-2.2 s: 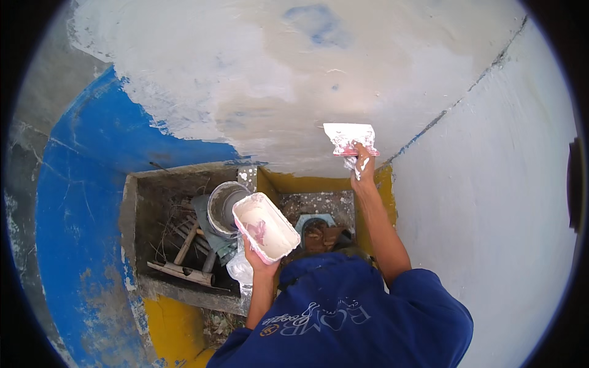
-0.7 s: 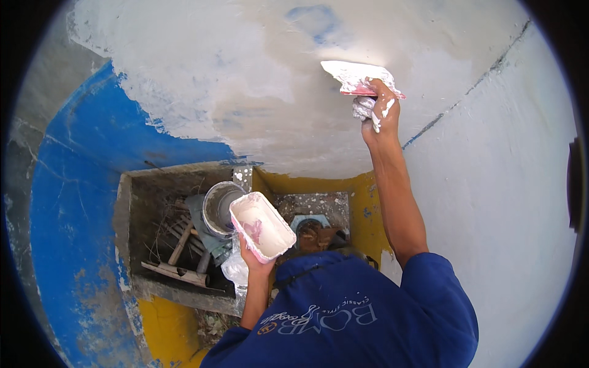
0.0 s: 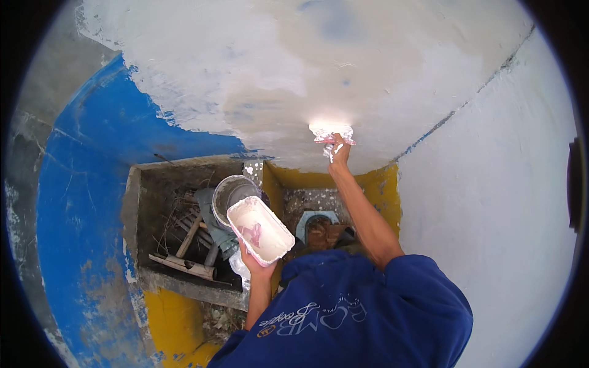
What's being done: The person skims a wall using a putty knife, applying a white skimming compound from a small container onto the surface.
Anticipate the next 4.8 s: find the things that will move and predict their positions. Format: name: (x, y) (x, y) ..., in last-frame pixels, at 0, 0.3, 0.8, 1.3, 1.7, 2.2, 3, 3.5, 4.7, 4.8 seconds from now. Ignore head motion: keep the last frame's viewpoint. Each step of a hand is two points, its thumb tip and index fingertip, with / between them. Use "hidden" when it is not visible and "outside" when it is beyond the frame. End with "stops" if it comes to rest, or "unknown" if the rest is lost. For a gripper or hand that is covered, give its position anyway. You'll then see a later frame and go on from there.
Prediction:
red-handled putty knife: (331, 133) (338, 117) (350, 79) (377, 144) (380, 132) (364, 138) (413, 84) (397, 120) (395, 145) (400, 143)
pink rectangular tub of white compound: hidden hidden hidden (266, 223) (259, 238) (268, 235) (277, 235) (282, 234) (294, 244) (294, 242)
right hand: (333, 133)/(335, 134) (341, 119)/(339, 121) (362, 81)/(355, 82) (382, 143)/(378, 142) (386, 131)/(383, 133) (367, 138)/(367, 141) (423, 95)/(416, 93) (399, 122)/(397, 125) (389, 147)/(388, 151) (398, 151)/(399, 151)

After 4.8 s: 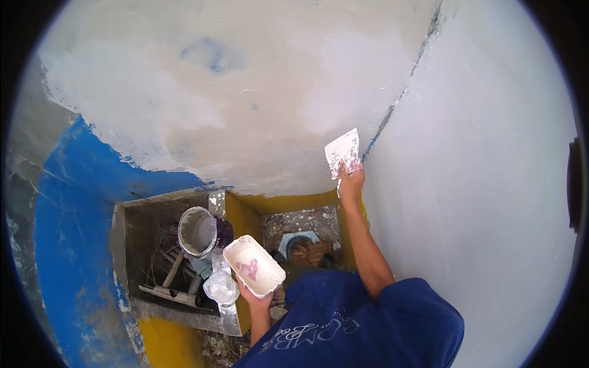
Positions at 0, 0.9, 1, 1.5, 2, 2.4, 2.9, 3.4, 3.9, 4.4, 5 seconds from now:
red-handled putty knife: (343, 153) (352, 102) (317, 105) (334, 77) (327, 60) (321, 76) (321, 22) (316, 92) (273, 112) (262, 135) (274, 144)
pink rectangular tub of white compound: (254, 266) (248, 254) (247, 253) (244, 259) (246, 253) (248, 252) (247, 245) (241, 249) (219, 243) (215, 235) (212, 238)
right hand: (342, 161)/(345, 161) (349, 116)/(352, 103) (321, 121)/(323, 110) (336, 100)/(327, 74) (335, 92)/(317, 63) (334, 105)/(311, 80) (337, 57)/(308, 24) (317, 124)/(301, 99) (273, 142)/(265, 117) (264, 161)/(253, 141) (278, 170)/(265, 149)

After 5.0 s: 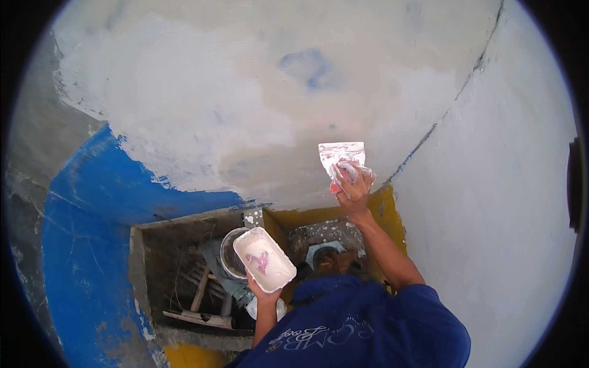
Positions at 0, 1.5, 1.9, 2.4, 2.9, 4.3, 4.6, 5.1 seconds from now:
red-handled putty knife: (341, 163) (349, 162) (379, 171) (371, 174) (369, 166) (297, 201) (328, 199) (385, 176)
pink rectangular tub of white compound: (264, 259) (265, 260) (259, 263) (253, 267) (254, 264) (248, 268) stops
left hand: (249, 265)/(262, 250) (248, 267)/(261, 250) (244, 271)/(255, 255) (240, 276)/(250, 261) (241, 272)/(251, 257) (231, 276)/(239, 260) (230, 278)/(237, 261) (235, 280)/(238, 264)
right hand: (343, 187)/(335, 167) (343, 188)/(338, 171) (370, 180)/(373, 177) (357, 184)/(361, 179) (356, 183)/(361, 169) (298, 208)/(299, 204) (333, 202)/(332, 201) (376, 184)/(377, 183)

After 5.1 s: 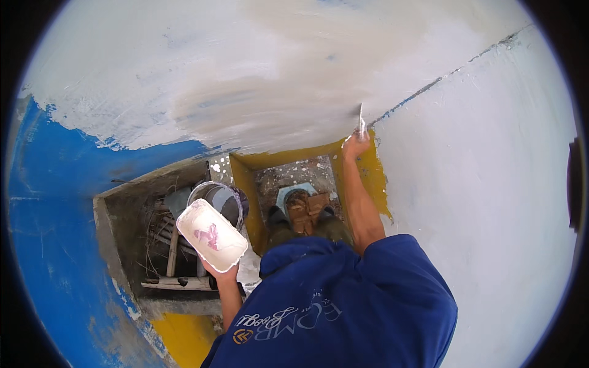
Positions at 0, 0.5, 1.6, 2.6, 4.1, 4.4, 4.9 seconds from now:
red-handled putty knife: (361, 122) (360, 121) (327, 133) (298, 140) (307, 148) (310, 137) (291, 156)
pink rectangular tub of white compound: (212, 236) (225, 254) (241, 274) (224, 266) (271, 276) (270, 266) (260, 270)
left hand: (203, 250)/(203, 230) (218, 267)/(220, 248) (237, 287)/(235, 268) (226, 276)/(214, 264) (267, 281)/(267, 269) (261, 272)/(265, 257) (252, 272)/(253, 261)
right hand: (350, 130)/(351, 129) (350, 132)/(354, 127) (320, 140)/(323, 137) (292, 146)/(293, 145) (313, 149)/(311, 146) (319, 142)/(317, 140) (297, 160)/(295, 159)

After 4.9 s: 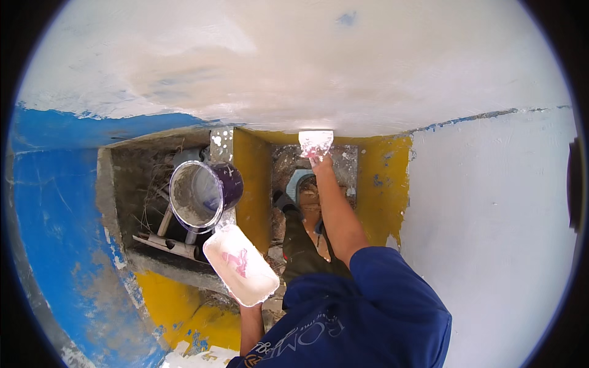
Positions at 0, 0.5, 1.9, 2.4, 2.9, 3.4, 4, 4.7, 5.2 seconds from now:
red-handled putty knife: (316, 144) (309, 131) (381, 109) (399, 92) (456, 88) (377, 104) (379, 114) (396, 115) (420, 78)
pink rectangular tub of white compound: (241, 265) (242, 259) (257, 255) (257, 248) (257, 249) (248, 247) (248, 247) (249, 247) (252, 242)
left hand: (231, 265)/(236, 253) (229, 262)/(238, 248) (235, 265)/(250, 242) (236, 259)/(250, 235) (237, 263)/(246, 237) (226, 258)/(241, 233) unknown
right hand: (321, 150)/(320, 147) (312, 135)/(315, 131) (386, 115)/(386, 113) (408, 101)/(407, 98) (467, 109)/(456, 97) (389, 111)/(387, 106) (385, 121)/(386, 117) (402, 132)/(403, 125) (430, 88)/(426, 85)

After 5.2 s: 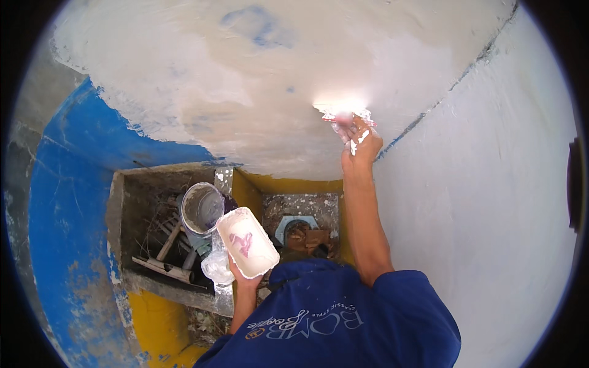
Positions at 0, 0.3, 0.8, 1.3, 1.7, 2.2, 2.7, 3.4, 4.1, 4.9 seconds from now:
red-handled putty knife: (344, 113) (394, 66) (273, 211) (254, 218) (265, 220) (270, 217) (289, 219) (346, 152) (346, 131) (342, 140)
pink rectangular tub of white compound: (248, 242) (252, 236) (252, 220) (254, 215) (266, 218) (269, 220) (278, 214) (252, 234) (245, 229) (245, 231)
left hand: (232, 248)/(240, 232) (234, 240)/(246, 225) (219, 224)/(237, 202) (226, 222)/(242, 202) (240, 223)/(254, 205) (242, 226)/(255, 208) (256, 216)/(273, 205) (229, 240)/(240, 223) (224, 235)/(236, 219) (223, 236)/(235, 220)
right hand: (350, 117)/(349, 117) (393, 110)/(397, 91) (277, 221)/(275, 213) (267, 234)/(263, 218) (277, 237)/(273, 224) (276, 230)/(275, 221) (291, 218)/(291, 213) (356, 159)/(355, 154) (360, 129)/(355, 135) (352, 140)/(350, 151)

